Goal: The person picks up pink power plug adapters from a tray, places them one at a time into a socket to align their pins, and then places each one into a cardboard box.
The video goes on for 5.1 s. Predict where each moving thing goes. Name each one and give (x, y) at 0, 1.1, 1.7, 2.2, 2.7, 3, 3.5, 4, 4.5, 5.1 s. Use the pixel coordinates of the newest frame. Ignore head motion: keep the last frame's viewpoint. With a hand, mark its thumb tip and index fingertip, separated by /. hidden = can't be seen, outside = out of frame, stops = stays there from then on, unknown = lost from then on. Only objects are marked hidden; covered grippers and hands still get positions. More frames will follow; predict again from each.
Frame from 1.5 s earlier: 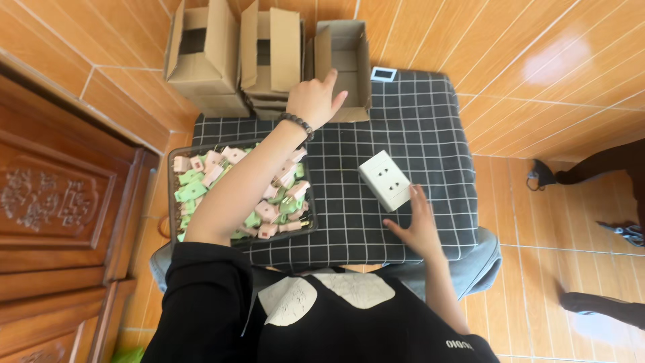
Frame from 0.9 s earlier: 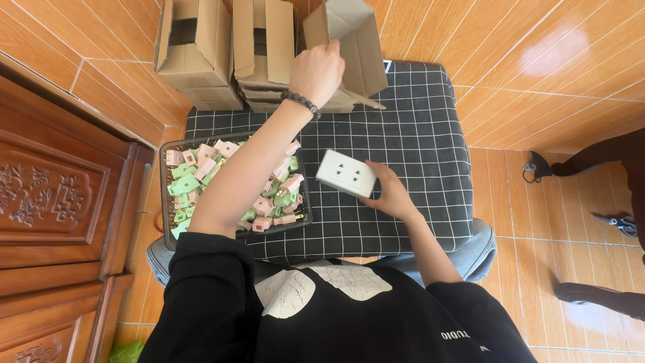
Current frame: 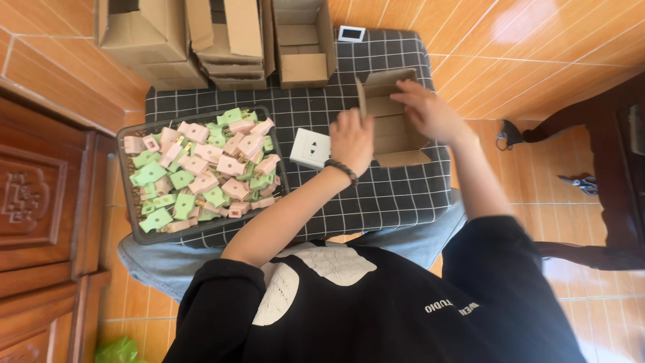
dark tray of pink and green plugs: (202, 173) (202, 173) (202, 173) (202, 173) (206, 175) (205, 177) (200, 154) (199, 146) stops
pink plug adapter: (263, 127) (263, 127) (263, 127) (265, 129) (104, 193) (106, 220) (87, 188) (70, 184) (286, 123) (327, 109)
left hand: (368, 138)/(366, 121) (392, 155)/(381, 151) (272, 140)/(267, 134) (261, 133)/(257, 119) (95, 205)/(101, 176) (101, 225)/(94, 217) (79, 192)/(75, 184) (72, 183)/(55, 178) (288, 129)/(273, 115) (316, 121)/(314, 95)
right hand: (408, 110)/(395, 97) (384, 89)/(385, 89) (390, 132)/(391, 109) (273, 225)/(260, 206) (257, 219)/(257, 173) (255, 227)/(258, 170) (244, 211)/(264, 145) (246, 213)/(231, 194) (373, 192)/(372, 176) (328, 121)/(338, 94)

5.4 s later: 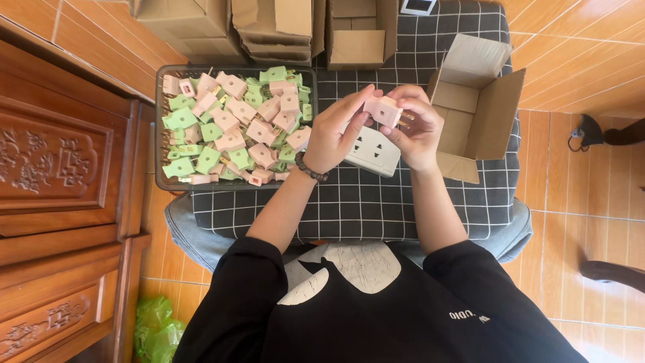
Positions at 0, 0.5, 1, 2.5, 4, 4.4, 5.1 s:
pink plug adapter: (383, 111) (386, 110) (382, 108) (374, 120) (374, 123) (372, 119) (374, 125)
left hand: (366, 114)/(370, 85) (370, 119)/(370, 96) (368, 116)/(371, 91) (376, 133)/(367, 109) (375, 134)/(376, 109) (379, 131)/(377, 101) (381, 140)/(382, 106)
right hand: (382, 126)/(398, 100) (395, 121)/(400, 96) (388, 123)/(402, 93) (388, 122)/(387, 110) (386, 112)/(372, 103) (380, 114)/(372, 102) (387, 135)/(391, 112)

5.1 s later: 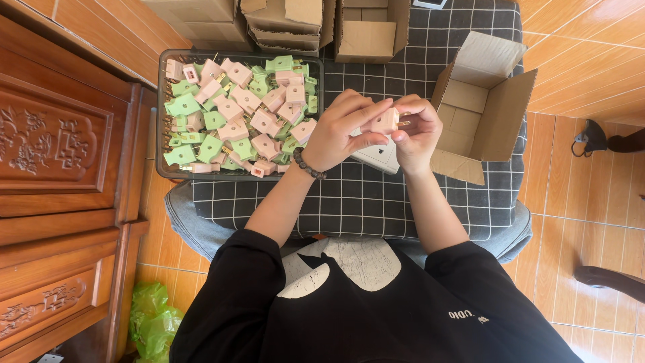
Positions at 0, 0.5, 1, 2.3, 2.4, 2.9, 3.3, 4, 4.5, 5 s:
pink plug adapter: (382, 121) (380, 118) (375, 121) (360, 117) (361, 125) hidden hidden hidden (395, 127) (396, 127)
left hand: (388, 138)/(391, 102) (381, 134)/(375, 104) (384, 132)/(379, 101) (362, 124)/(359, 114) (364, 130)/(358, 124) (366, 137)/(365, 126) (370, 133)/(371, 132) (360, 142)/(360, 130) (400, 128)/(409, 130) (378, 132)/(394, 132)
right hand: (395, 132)/(399, 108) (392, 130)/(396, 103) (387, 128)/(381, 100) (359, 164)/(379, 119) (360, 175)/(383, 125) (368, 166)/(378, 123) (364, 170)/(380, 134) (368, 170)/(379, 135) (370, 171)/(386, 128) (371, 168)/(389, 128)

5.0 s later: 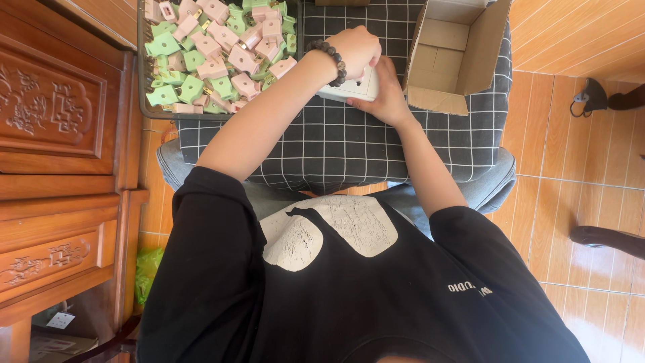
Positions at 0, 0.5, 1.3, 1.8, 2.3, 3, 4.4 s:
pink plug adapter: (372, 61) (370, 64) (366, 72) (401, 77) (434, 30) (425, 31) hidden
pink plug adapter: (271, 28) (271, 28) (271, 28) (271, 28) (271, 28) (271, 28) (363, 36)
left hand: (355, 66)/(371, 66) (365, 71)/(365, 72) (370, 80)/(373, 72) (377, 113)/(378, 65) (381, 308)/(419, 329) (382, 302)/(425, 311) (346, 42)/outside
right hand: (347, 100)/(364, 58) (346, 103)/(364, 60) (347, 106)/(367, 62) (397, 93)/(399, 78) (436, 32)/(442, 29) (430, 25)/(438, 32) (365, 31)/outside

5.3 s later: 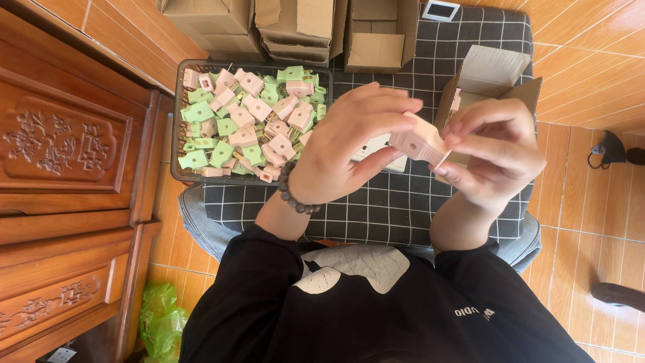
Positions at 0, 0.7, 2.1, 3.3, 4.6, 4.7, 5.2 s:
left hand: (409, 151)/(413, 121) (406, 165)/(396, 121) (419, 163)/(425, 120) (420, 150)/(419, 114) (407, 163)/(409, 122) (406, 171)/(406, 128) (407, 157)/(410, 127)
right hand: (438, 164)/(450, 141) (438, 156)/(444, 123) (409, 134)/(419, 115) (421, 168)/(443, 130) (443, 174)/(463, 128) (446, 177)/(456, 128) (442, 158)/(469, 123)

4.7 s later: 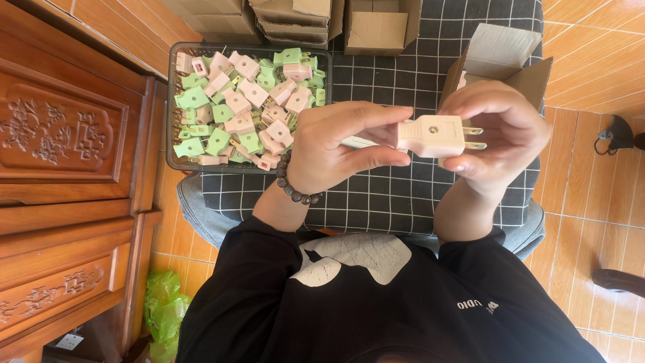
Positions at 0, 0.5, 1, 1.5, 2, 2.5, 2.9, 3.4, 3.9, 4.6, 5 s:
pink plug adapter: (431, 136) (437, 128) (423, 117) (426, 125) (434, 123) (425, 128) (432, 113) (423, 122) (426, 122) (428, 127) (414, 133)
left hand: (406, 160)/(407, 114) (407, 145)/(411, 113) (416, 137)/(417, 114) (415, 138)/(417, 114) (406, 141)/(406, 108) (400, 120)/(412, 103) (400, 120)/(404, 111) (416, 143)/(418, 131) (397, 128)/(404, 112) (403, 124)/(414, 102) (412, 125)/(421, 106)
right hand: (449, 166)/(461, 114) (445, 146)/(475, 108) (421, 119)/(445, 94) (426, 128)/(438, 98) (443, 149)/(460, 106) (436, 149)/(452, 129) (443, 123)/(458, 105) (429, 125)/(438, 100) (440, 136)/(447, 107) (441, 151)/(499, 105) (411, 155)/(451, 122)

